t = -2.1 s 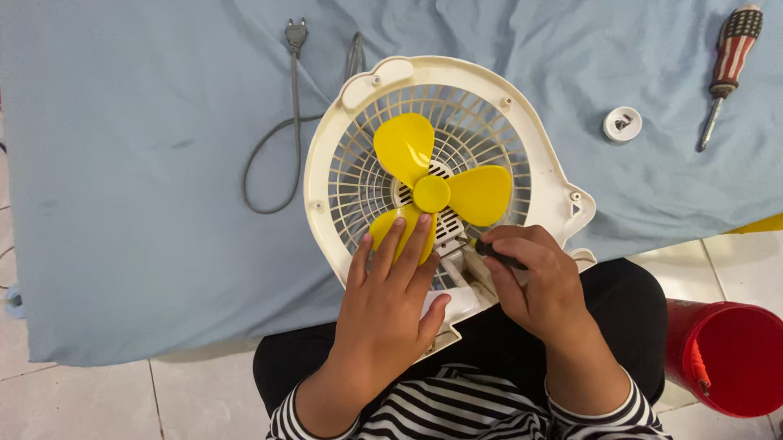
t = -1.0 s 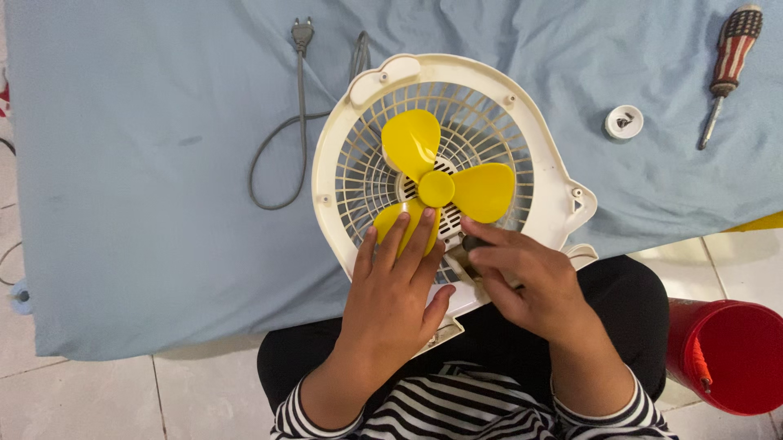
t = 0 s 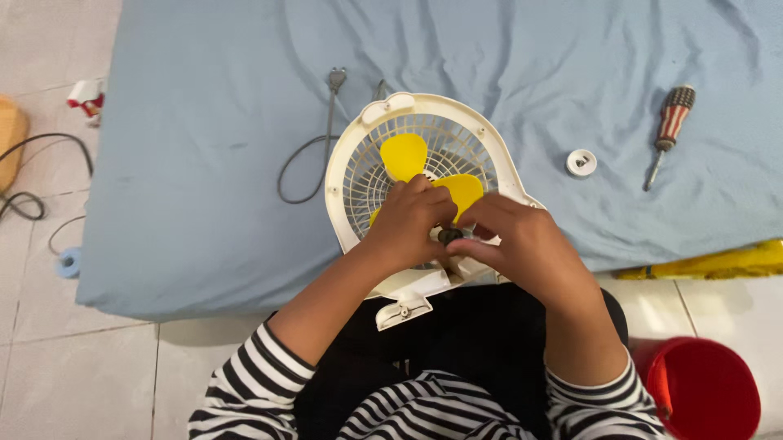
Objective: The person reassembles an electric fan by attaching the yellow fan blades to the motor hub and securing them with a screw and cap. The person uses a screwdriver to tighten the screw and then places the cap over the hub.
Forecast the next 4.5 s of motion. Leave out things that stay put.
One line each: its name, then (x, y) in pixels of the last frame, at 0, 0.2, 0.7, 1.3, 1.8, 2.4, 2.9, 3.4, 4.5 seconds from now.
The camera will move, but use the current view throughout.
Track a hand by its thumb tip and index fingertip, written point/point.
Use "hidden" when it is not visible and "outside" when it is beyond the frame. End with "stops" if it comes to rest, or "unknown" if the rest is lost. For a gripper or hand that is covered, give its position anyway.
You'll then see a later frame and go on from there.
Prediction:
left hand: (451, 253)/(447, 228) (453, 258)/(453, 228) (454, 260)/(455, 229) (456, 257)/(455, 223) (457, 249)/(455, 219) (453, 244)/(453, 225) (451, 251)/(448, 219) (454, 254)/(452, 219) (445, 303)/(437, 269)
right hand: (456, 249)/(464, 226) (459, 242)/(457, 222) (464, 250)/(455, 230) (465, 242)/(455, 223) (460, 246)/(457, 219) (465, 257)/(447, 241) (476, 249)/(452, 249) (466, 247)/(451, 231) (463, 247)/(443, 223)

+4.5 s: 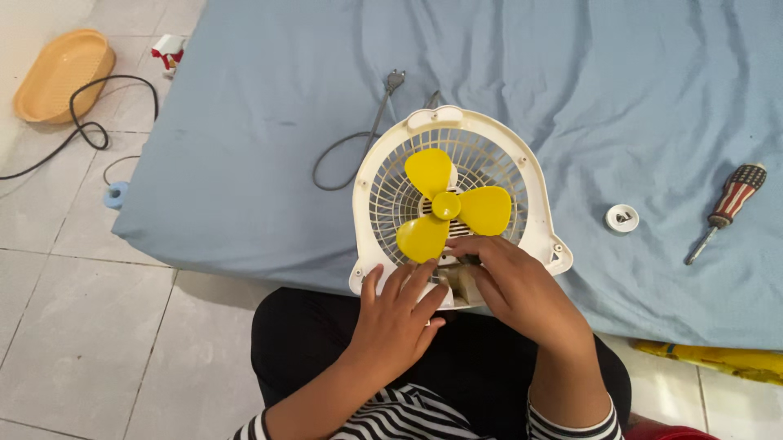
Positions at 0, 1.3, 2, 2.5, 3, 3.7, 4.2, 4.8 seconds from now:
white electric fan with yellow blades: (450, 208) (455, 194) (441, 208) (468, 206) (455, 218) (450, 231) (459, 230) (461, 229)
black and yellow screwdriver: (469, 258) (549, 256) (425, 332) (482, 302) (516, 214) (534, 257) (463, 271) (460, 274)
left hand: (442, 325)/(441, 289) (352, 178)/(366, 154) (327, 239)/(307, 209) (393, 238)/(395, 209) (395, 258)/(380, 219) (438, 279)/(436, 238) stops
right hand: (471, 273)/(456, 244) (524, 262)/(531, 246) (415, 345)/(418, 298) (461, 307)/(477, 285) (505, 230)/(519, 210) (516, 269)/(523, 226) (454, 291)/(453, 253) (453, 295)/(448, 256)

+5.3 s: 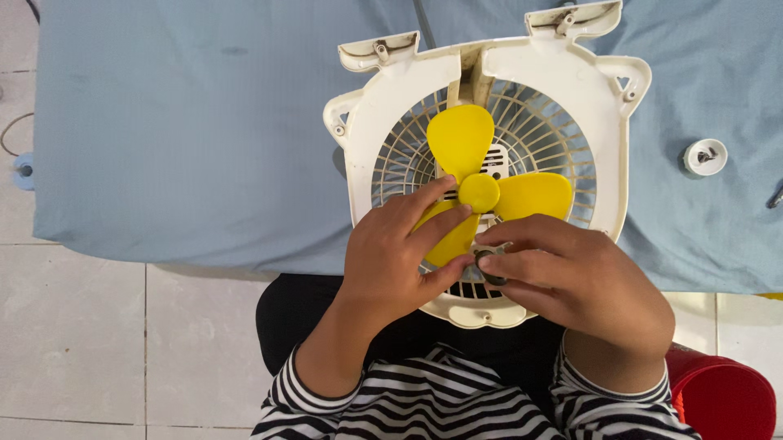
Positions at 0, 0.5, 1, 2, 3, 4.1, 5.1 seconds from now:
white electric fan with yellow blades: (483, 183) (481, 184) (485, 183) (473, 182) (469, 163) (469, 169) (466, 171)
left hand: (469, 261)/(466, 212) (470, 266)/(465, 218) (466, 260)/(469, 221) (476, 287)/(501, 262) (491, 260)/(495, 229) (485, 273)/(494, 239) (479, 264)/(491, 241)
right hand: (499, 296)/(489, 262) (491, 288)/(498, 261) (509, 288)/(489, 267) (480, 292)/(490, 275) (489, 261)/(498, 243) (495, 271)/(502, 263) (507, 271)/(491, 258)

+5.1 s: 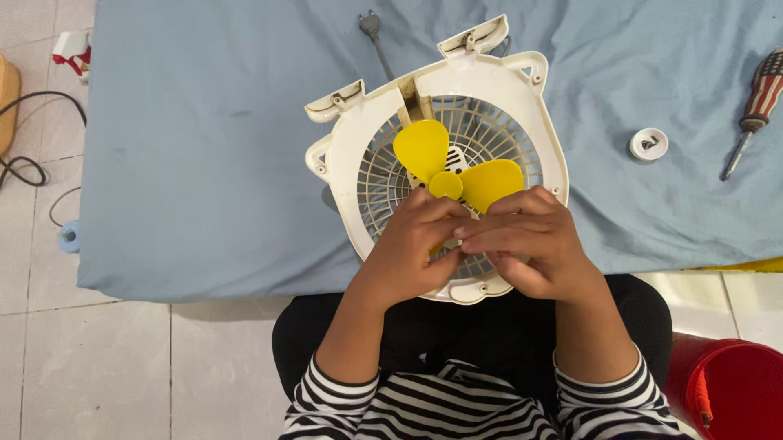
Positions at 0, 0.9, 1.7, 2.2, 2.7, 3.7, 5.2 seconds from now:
black and yellow screwdriver: hidden (476, 245) (474, 242) (475, 244) (476, 246) (473, 244) (459, 229)
right hand: (488, 257)/(470, 244) (472, 263)/(473, 238) (485, 262)/(485, 247) (474, 273)/(487, 248) (489, 257)/(490, 251) (483, 259)/(486, 246) (497, 228)/(500, 220)

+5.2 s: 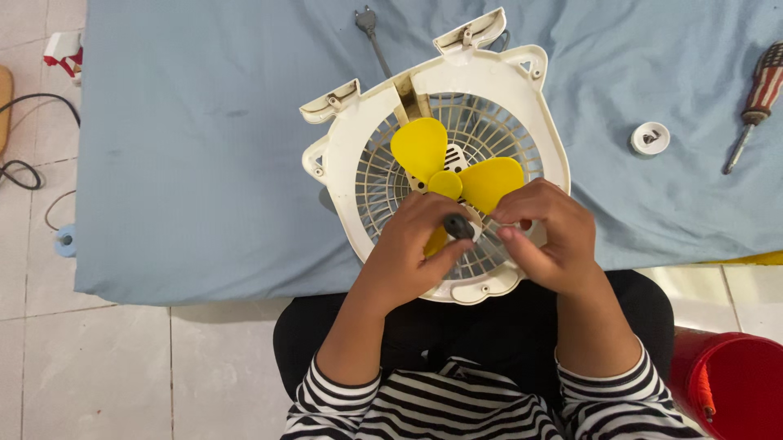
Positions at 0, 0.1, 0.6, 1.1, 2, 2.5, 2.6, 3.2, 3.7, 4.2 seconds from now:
black and yellow screwdriver: (459, 227) (442, 212) (355, 227) (349, 233) (345, 229) (335, 236) (333, 237) (340, 246) (332, 247) (332, 245)
left hand: (469, 247)/(463, 220) (454, 228)/(446, 207) (358, 237)/(352, 211) (349, 248)/(349, 218) (346, 245)/(340, 214) (332, 250)/(323, 220) (326, 243)/(323, 222) (320, 237)/(328, 229) (317, 248)/(319, 241) (322, 245)/(319, 233)
right hand: (497, 226)/(501, 218) (494, 225)/(496, 217) (476, 236)/(484, 232) (492, 244)/(491, 242) (551, 221)/(536, 201) (685, 124)/(690, 113) (688, 121)/(690, 109) (674, 127)/(675, 118) (670, 131)/(672, 124) (675, 125)/(681, 116)

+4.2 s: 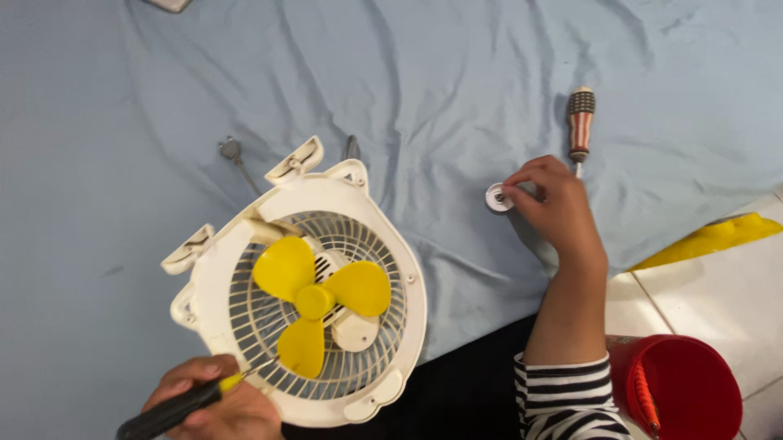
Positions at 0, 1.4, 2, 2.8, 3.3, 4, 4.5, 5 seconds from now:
white electric fan with yellow blades: (311, 299) (292, 324) (297, 327) (309, 326) (313, 324) (333, 322) (333, 322) (326, 316)
black and yellow screwdriver: (202, 395) (419, 291) (421, 287) (374, 309) (362, 366) (353, 360) (332, 362) (328, 350)
left hand: (186, 401)/(187, 385) outside/(323, 429) (280, 415)/(282, 406) (286, 378)/(289, 352) (276, 366)/(282, 345) (307, 385)/(300, 348) (306, 380)/(301, 348) (297, 366)/(292, 335)
right hand: (506, 191)/(509, 182) (450, 289)/(440, 256) (445, 279)/(436, 256) (362, 325)/(353, 287) (380, 379)/(385, 359) (366, 377)/(363, 375) (348, 373)/(334, 369) (332, 367)/(336, 348)

